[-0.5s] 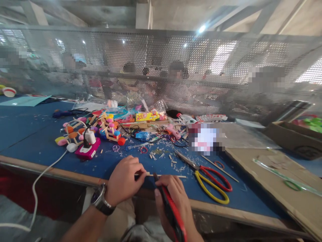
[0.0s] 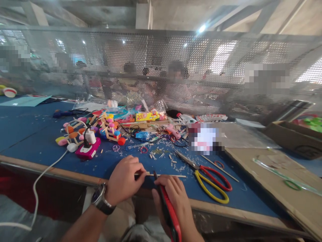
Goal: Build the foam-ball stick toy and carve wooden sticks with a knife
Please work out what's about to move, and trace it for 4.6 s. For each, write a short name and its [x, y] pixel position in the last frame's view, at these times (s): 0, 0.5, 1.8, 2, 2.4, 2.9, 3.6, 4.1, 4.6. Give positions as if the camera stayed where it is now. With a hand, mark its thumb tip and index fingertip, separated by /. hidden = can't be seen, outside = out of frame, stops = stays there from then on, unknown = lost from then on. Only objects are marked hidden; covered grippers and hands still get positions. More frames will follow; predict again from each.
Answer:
red and black utility knife: [169, 208] [168, 208] [170, 209] [170, 210] [168, 208] [166, 207] [165, 204] [172, 199] [169, 201]
thin wooden stick: [167, 175] [167, 175] [166, 173] [166, 174] [166, 173] [166, 173] [168, 173] [174, 172] [174, 173]
right hand: [157, 188]/[155, 188] [155, 188]/[153, 186] [159, 189]/[156, 191] [159, 189]/[156, 189] [154, 188]/[152, 184] [154, 186]/[151, 182] [155, 185]/[150, 183] [158, 182]/[154, 182] [156, 182]/[152, 184]

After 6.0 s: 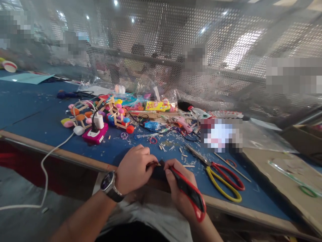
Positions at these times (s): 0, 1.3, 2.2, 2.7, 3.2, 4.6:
red and black utility knife: [186, 188] [177, 206] [184, 208] [189, 202] [196, 194] [183, 198]
thin wooden stick: [184, 166] [176, 167] [177, 166] [175, 165] [186, 165] [178, 166]
right hand: [167, 167]/[165, 175] [165, 178]/[163, 187] [167, 179]/[165, 189] [170, 174]/[168, 183] [174, 170]/[171, 179] [167, 174]/[164, 180]

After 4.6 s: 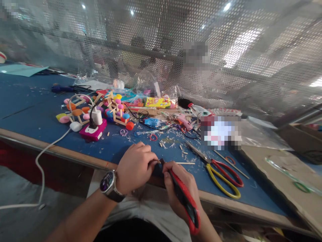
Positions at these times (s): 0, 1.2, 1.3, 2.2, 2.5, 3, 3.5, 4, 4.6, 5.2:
red and black utility knife: [183, 195] [184, 202] [185, 202] [176, 194] [176, 197] [184, 201] [184, 199] [183, 199] [185, 199] [181, 200]
right hand: [167, 172]/[164, 177] [167, 176]/[165, 184] [168, 175]/[165, 183] [164, 172]/[161, 178] [165, 174]/[161, 180] [168, 175]/[166, 183] [168, 172]/[165, 181] stops

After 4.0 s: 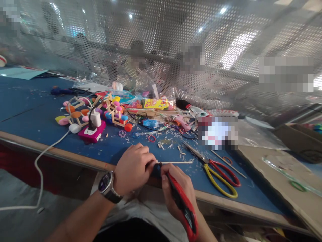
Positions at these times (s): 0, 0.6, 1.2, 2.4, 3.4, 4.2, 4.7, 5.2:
red and black utility knife: [181, 200] [182, 199] [179, 201] [178, 200] [176, 202] [194, 195] [187, 192] [183, 190]
thin wooden stick: [174, 163] [173, 162] [173, 162] [174, 162] [174, 163] [161, 163] [182, 163] [183, 162]
right hand: [165, 172]/[162, 181] [165, 172]/[163, 180] [164, 175]/[161, 182] [163, 174]/[160, 182] [161, 174]/[159, 181] [166, 172]/[167, 176] [168, 173]/[164, 171] [165, 172]/[164, 167]

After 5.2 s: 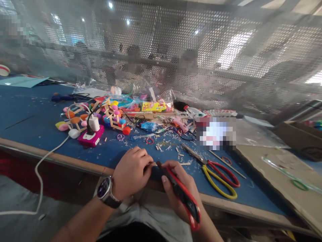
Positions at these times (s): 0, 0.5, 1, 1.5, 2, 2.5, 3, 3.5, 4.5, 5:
red and black utility knife: [181, 192] [180, 193] [176, 195] [175, 194] [173, 196] [170, 197] [171, 196] [171, 196] [166, 198] [175, 195]
thin wooden stick: [182, 164] [179, 164] [173, 164] [173, 164] [172, 164] [172, 165] [172, 165] [172, 164] [172, 165] [176, 165]
right hand: [164, 174]/[162, 169] [163, 175]/[160, 173] [161, 176]/[158, 175] [161, 177]/[157, 176] [160, 178]/[156, 176] [160, 177]/[155, 177] [160, 176]/[156, 177] [160, 177]/[156, 177] [158, 177]/[152, 178] [161, 175]/[158, 170]

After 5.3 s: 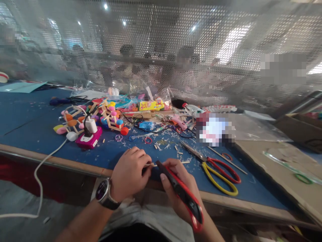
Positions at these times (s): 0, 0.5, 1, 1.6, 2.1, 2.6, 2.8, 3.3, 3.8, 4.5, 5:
red and black utility knife: [182, 192] [185, 193] [181, 192] [181, 192] [177, 196] [173, 202] [174, 200] stops
thin wooden stick: [183, 163] [180, 163] [178, 163] [178, 163] [174, 164] stops
right hand: [162, 174]/[162, 168] [162, 173]/[162, 174] [162, 174]/[160, 173] [162, 173]/[160, 172] [160, 175]/[159, 174] [159, 179]/[156, 180] stops

